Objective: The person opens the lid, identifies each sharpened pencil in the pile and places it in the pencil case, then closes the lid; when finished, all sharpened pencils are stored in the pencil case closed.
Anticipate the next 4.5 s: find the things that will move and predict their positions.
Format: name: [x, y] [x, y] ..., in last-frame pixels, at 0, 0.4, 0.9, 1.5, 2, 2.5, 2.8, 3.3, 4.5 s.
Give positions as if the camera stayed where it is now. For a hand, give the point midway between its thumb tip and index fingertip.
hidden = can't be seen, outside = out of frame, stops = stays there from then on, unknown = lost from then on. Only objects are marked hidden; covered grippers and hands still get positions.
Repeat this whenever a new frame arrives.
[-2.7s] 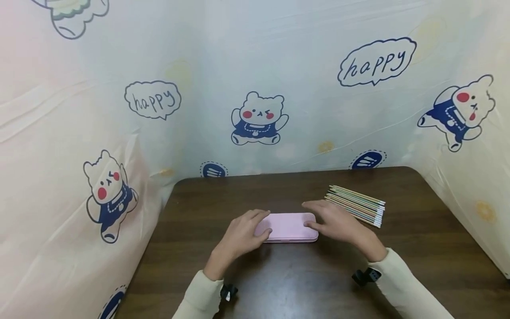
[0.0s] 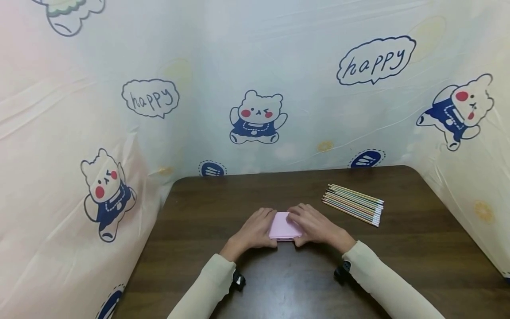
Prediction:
pink pencil case: [284, 226] [284, 225] [284, 225] [284, 216] stops
left hand: [271, 227] [271, 227] [260, 220] [253, 223] stops
right hand: [282, 231] [283, 230] [283, 220] [298, 186] [298, 193] [301, 188] [316, 187] [353, 193] [362, 229]

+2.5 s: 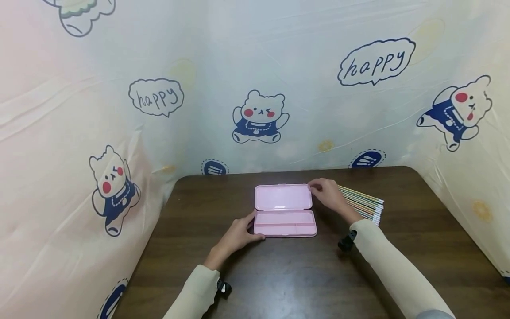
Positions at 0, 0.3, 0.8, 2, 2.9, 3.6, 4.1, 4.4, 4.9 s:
orange striped pencil: [349, 213] [349, 213] [349, 213] [350, 214] [349, 215] [330, 198] [305, 199] [294, 201] [287, 212]
right hand: [302, 186] [317, 186] [353, 192] [362, 228] [362, 222] [345, 203] [320, 201] [309, 202] [299, 212]

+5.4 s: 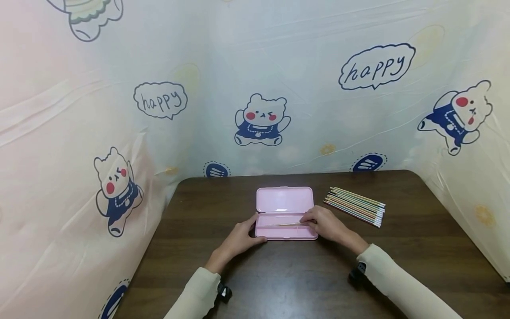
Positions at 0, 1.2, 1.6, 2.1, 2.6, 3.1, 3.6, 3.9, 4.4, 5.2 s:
teal striped pencil: hidden hidden hidden hidden [351, 210] [351, 210] [351, 210] [351, 210] [351, 207] [339, 197]
right hand: [296, 224] [318, 205] [347, 197] [363, 209] [363, 222] [363, 221] [364, 221] [365, 219] [365, 215] [356, 202]

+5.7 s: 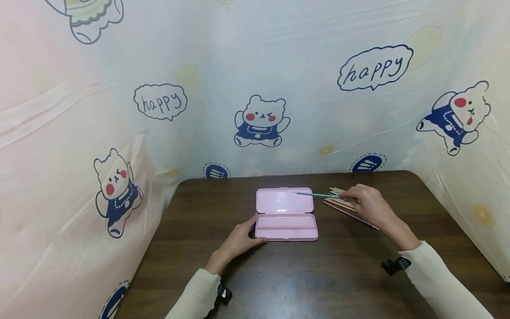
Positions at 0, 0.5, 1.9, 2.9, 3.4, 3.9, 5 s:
teal striped pencil: [323, 196] [302, 202] [286, 224] stops
right hand: [337, 197] [317, 202] [295, 223] [346, 199] [360, 211] [360, 214] [362, 209]

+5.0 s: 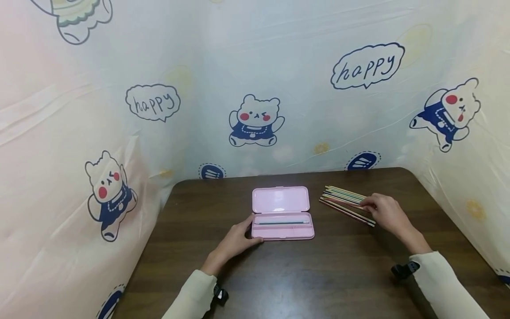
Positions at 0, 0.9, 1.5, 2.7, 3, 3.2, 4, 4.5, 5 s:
red striped pencil: [347, 203] [304, 195] [284, 208] [282, 223] stops
right hand: [357, 207] [316, 196] [291, 205] [290, 220] [303, 210] [323, 201] [364, 209] stops

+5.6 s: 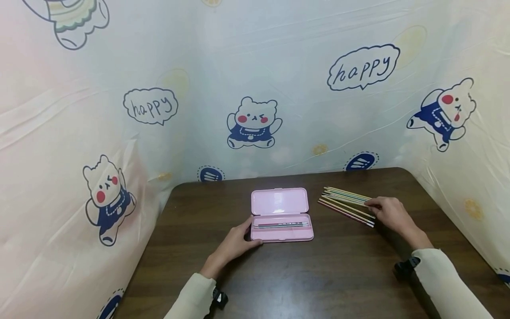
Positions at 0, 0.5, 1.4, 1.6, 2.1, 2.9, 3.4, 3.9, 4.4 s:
pale yellow striped pencil: [348, 201] [342, 194] [304, 192] [295, 195] [286, 206] [281, 221] stops
right hand: [361, 206] [357, 198] [316, 192] [307, 195] [297, 203] [290, 220] [291, 223] [294, 217] [329, 194]

